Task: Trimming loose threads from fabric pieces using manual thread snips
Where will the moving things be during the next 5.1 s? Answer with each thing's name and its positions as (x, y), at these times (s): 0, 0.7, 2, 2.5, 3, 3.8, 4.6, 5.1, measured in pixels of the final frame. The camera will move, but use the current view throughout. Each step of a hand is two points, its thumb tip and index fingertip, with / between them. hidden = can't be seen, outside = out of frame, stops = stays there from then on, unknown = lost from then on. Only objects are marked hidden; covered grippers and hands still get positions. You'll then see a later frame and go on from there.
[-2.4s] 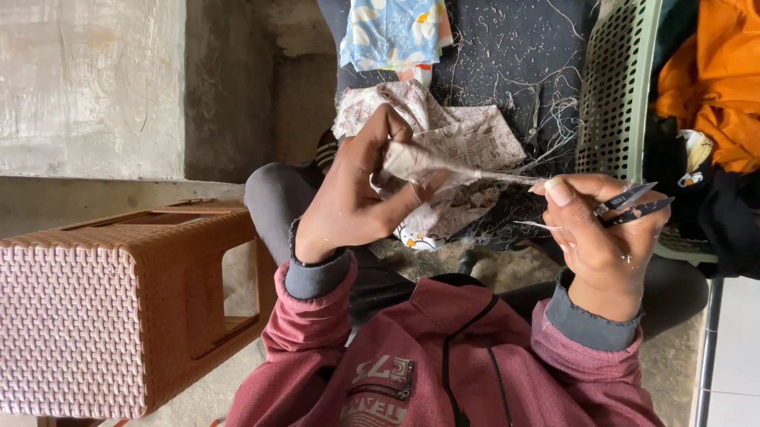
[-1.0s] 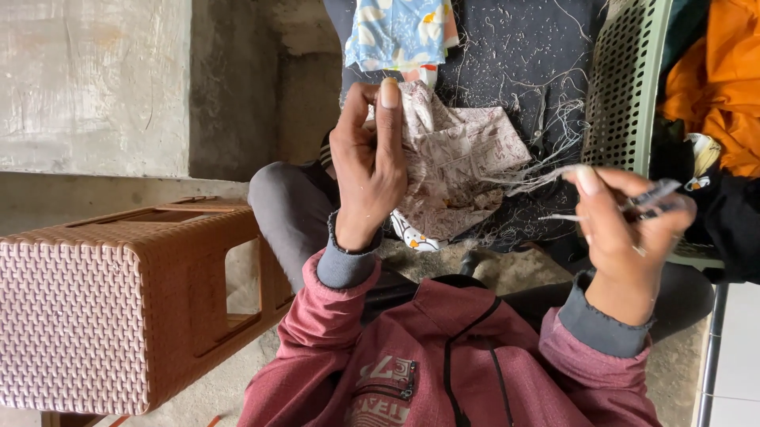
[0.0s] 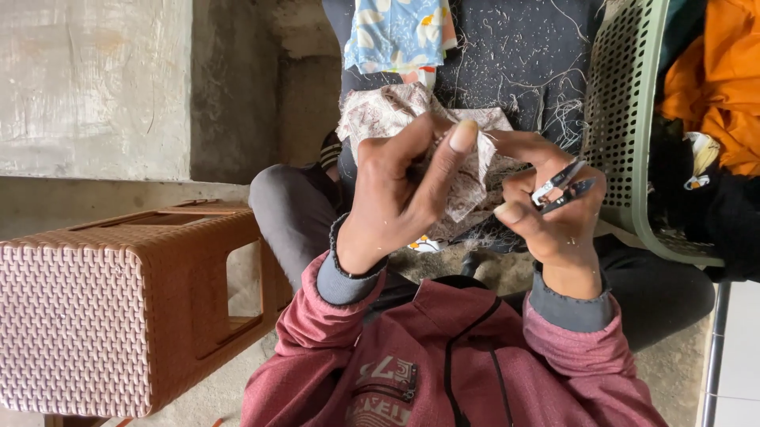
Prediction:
white fabric piece with maroon print: (433, 145) (438, 149) (423, 143) (387, 119) (393, 131) (372, 109) (440, 113) (432, 123)
black thread snips: (560, 190) (576, 186) (513, 204) (513, 219) (528, 207) (553, 211) (721, 86) (689, 103)
left hand: (469, 137)/(442, 172) (459, 171)/(459, 188) (441, 108)/(391, 80) unknown
right hand: (502, 203)/(494, 154) (513, 159)/(507, 174) (450, 225)/(475, 235) (457, 243)/(505, 245) (481, 217)/(493, 220) (510, 231)/(538, 232) (641, 115)/(661, 111) (625, 129)/(642, 121)

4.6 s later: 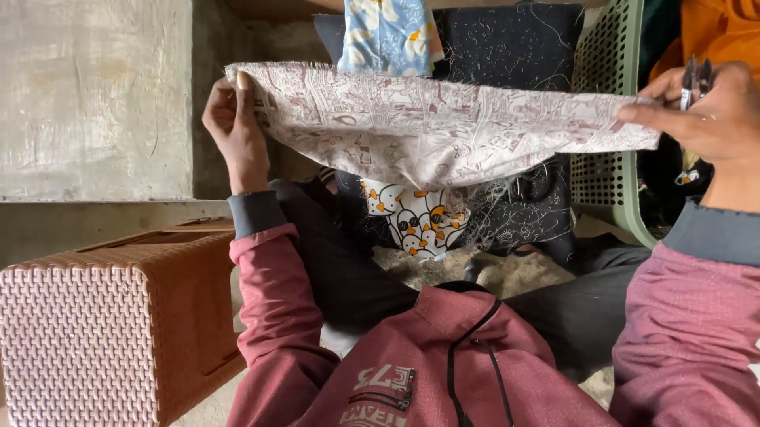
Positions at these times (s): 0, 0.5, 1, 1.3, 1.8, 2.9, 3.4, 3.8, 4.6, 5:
white fabric piece with maroon print: (427, 122) (420, 131) (416, 125) (417, 126) (421, 127) (448, 156) (454, 152) (436, 169) (398, 172) (418, 175)
black thread snips: (695, 83) (667, 100) (682, 96) (690, 100) (691, 107) (695, 156) (731, 168) (723, 205) (576, 220) (566, 216)
left hand: (241, 77)/(251, 91) (240, 87)/(250, 99) (236, 82)/(246, 86) (238, 77)/(246, 75) (240, 80)/(247, 78) (408, 157)/(398, 108) (383, 139)/(374, 147) (376, 153)/(349, 152) (448, 221)/(390, 186) (445, 226)/(451, 196)
right hand: (622, 114)/(641, 110) (608, 128)/(625, 120) (617, 101)/(631, 106) (626, 97)/(634, 100) (628, 98)/(634, 104) (606, 152)/(619, 148) (672, 140)/(683, 142) (662, 187)/(667, 188) (519, 229)/(516, 185) (494, 216)/(505, 210)

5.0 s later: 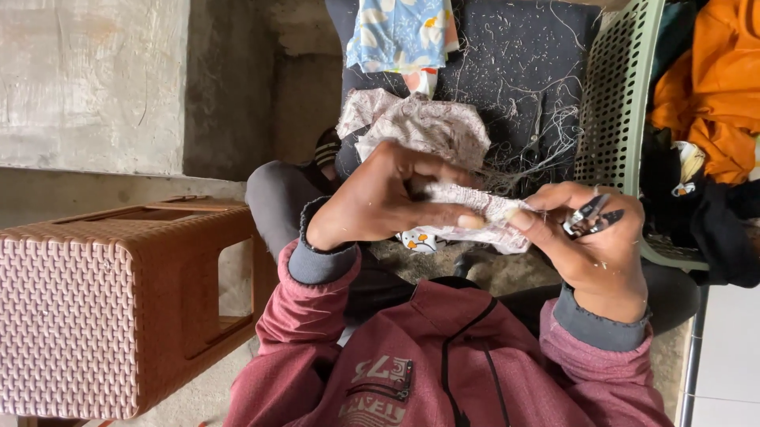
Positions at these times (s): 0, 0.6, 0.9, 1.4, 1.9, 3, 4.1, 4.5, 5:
black thread snips: (590, 219) (599, 226) (612, 225) (593, 235) (639, 239) (546, 218) (643, 204) (664, 214) (624, 191)
left hand: (474, 222)/(480, 191) (471, 188)/(436, 191) (459, 182)/(457, 191) (480, 203)/(454, 184) (461, 217)/(457, 201) (465, 237)/(475, 225) (427, 184)/(425, 192) (412, 177)/(407, 174) (403, 195)/(402, 184)
right hand: (514, 215)/(526, 209) (523, 205)/(531, 205) (535, 203)/(542, 204) (516, 215)/(525, 212) (562, 205)/(572, 208) (477, 230)/(479, 219) (571, 197)/(575, 202) (597, 204)/(601, 205) (587, 176)/(581, 186)

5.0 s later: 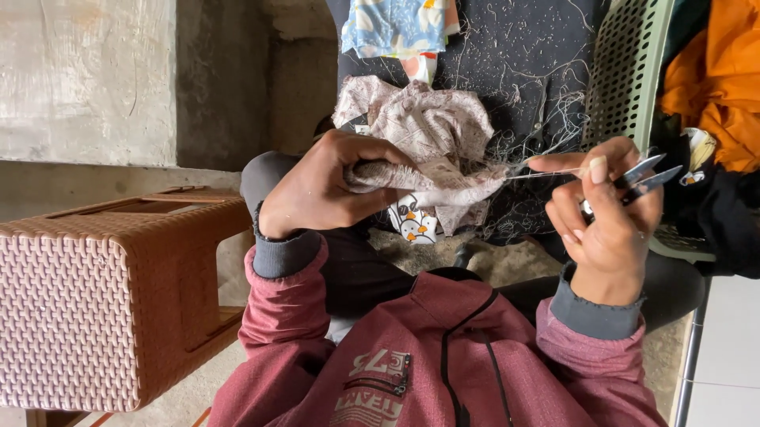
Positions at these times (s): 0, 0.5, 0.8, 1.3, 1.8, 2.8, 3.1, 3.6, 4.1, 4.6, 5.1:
white fabric piece with maroon print: (430, 157) (425, 156) (426, 159) (423, 164) (404, 162) (408, 167) (417, 169) (416, 159) (427, 148) (450, 157) (461, 168)
black thread snips: (633, 185) (599, 186) (548, 206) (577, 217) (637, 188) (580, 169) (561, 163) (519, 167) (573, 179) (602, 168) (594, 187)
left hand: (400, 191)/(399, 179) (409, 160)/(390, 174) (413, 165)/(405, 170) (395, 160)/(387, 168) (354, 135)/(348, 142) (380, 172)/(375, 160) (393, 169)/(387, 148) (399, 123)/(357, 120) (331, 62)/(309, 16) (361, 112)/(355, 70) (520, 223)/(516, 197)
right hand: (594, 168)/(588, 179) (545, 166)/(551, 172) (493, 206)/(494, 197) (513, 210)/(548, 232) (573, 169)/(593, 202) (527, 179)/(548, 136) (499, 174)/(538, 106) (467, 204)/(497, 203) (512, 209)/(533, 209) (532, 190)/(537, 183) (521, 208)/(530, 198)

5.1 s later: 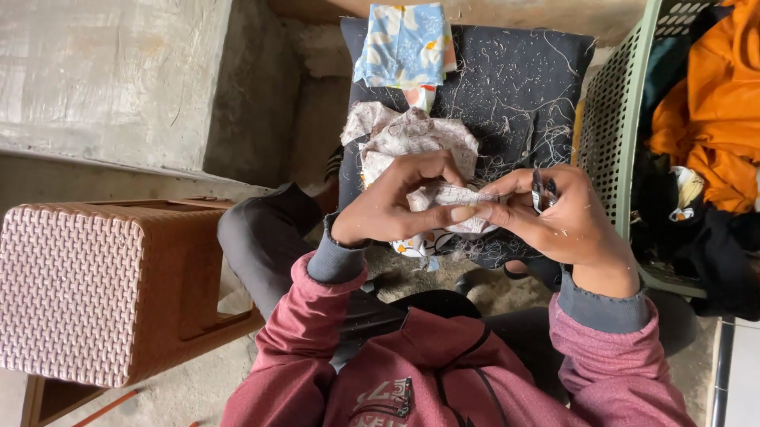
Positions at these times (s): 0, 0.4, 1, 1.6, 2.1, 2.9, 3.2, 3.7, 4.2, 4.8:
white fabric piece with maroon print: (425, 166) (411, 169) (391, 177) (408, 176) (401, 173) (403, 172) (408, 167) (400, 160) (402, 169) (401, 170)
black thread snips: (543, 191) (528, 200) (503, 207) (517, 210) (514, 214) (513, 213) (516, 214) (500, 211) (500, 217) (505, 220)
left hand: (468, 212)/(470, 193) (430, 193)/(423, 212) (421, 215)/(420, 194) (411, 187)/(406, 185) (415, 195)/(381, 190) (419, 214)/(377, 184) (426, 211)/(414, 183) (419, 187)/(418, 203) (442, 211)/(414, 194) (442, 225)/(418, 194)
right hand: (479, 207)/(489, 200) (459, 212)/(469, 203) (448, 186)/(454, 200) (474, 182)/(479, 203) (474, 185)/(481, 201) (474, 180)/(480, 196) (486, 176)/(485, 186) (476, 180)/(472, 193) (480, 191)/(476, 195) (458, 197)/(460, 213)

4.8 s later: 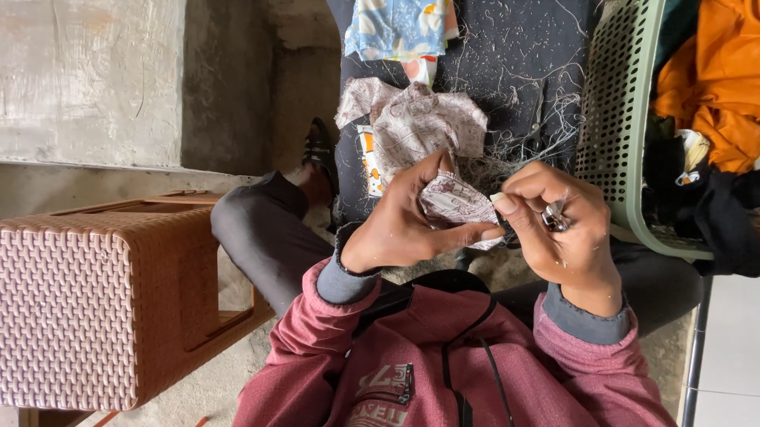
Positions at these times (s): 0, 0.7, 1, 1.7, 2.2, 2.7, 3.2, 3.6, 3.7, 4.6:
black thread snips: (555, 216) (567, 206) (582, 200) (602, 184) (592, 198) (594, 199) (605, 195) (609, 191) (605, 193) (531, 219)
left hand: (490, 228)/(459, 194) (497, 242)/(468, 200) (494, 248)/(469, 207) (510, 258)/(489, 206) (461, 199)/(463, 179) (483, 230)/(438, 189) (490, 240)/(436, 191) (490, 245)/(441, 196) (489, 245)/(444, 192) (469, 247)/(451, 186)
right hand: (499, 192)/(500, 209) (520, 180)/(514, 193) (534, 171)/(527, 185) (559, 157)/(551, 173) (544, 188)/(537, 200) (543, 185)/(539, 196) (550, 181)/(550, 191) (550, 177)/(553, 189) (550, 176)/(551, 190) (463, 237)/(471, 232)

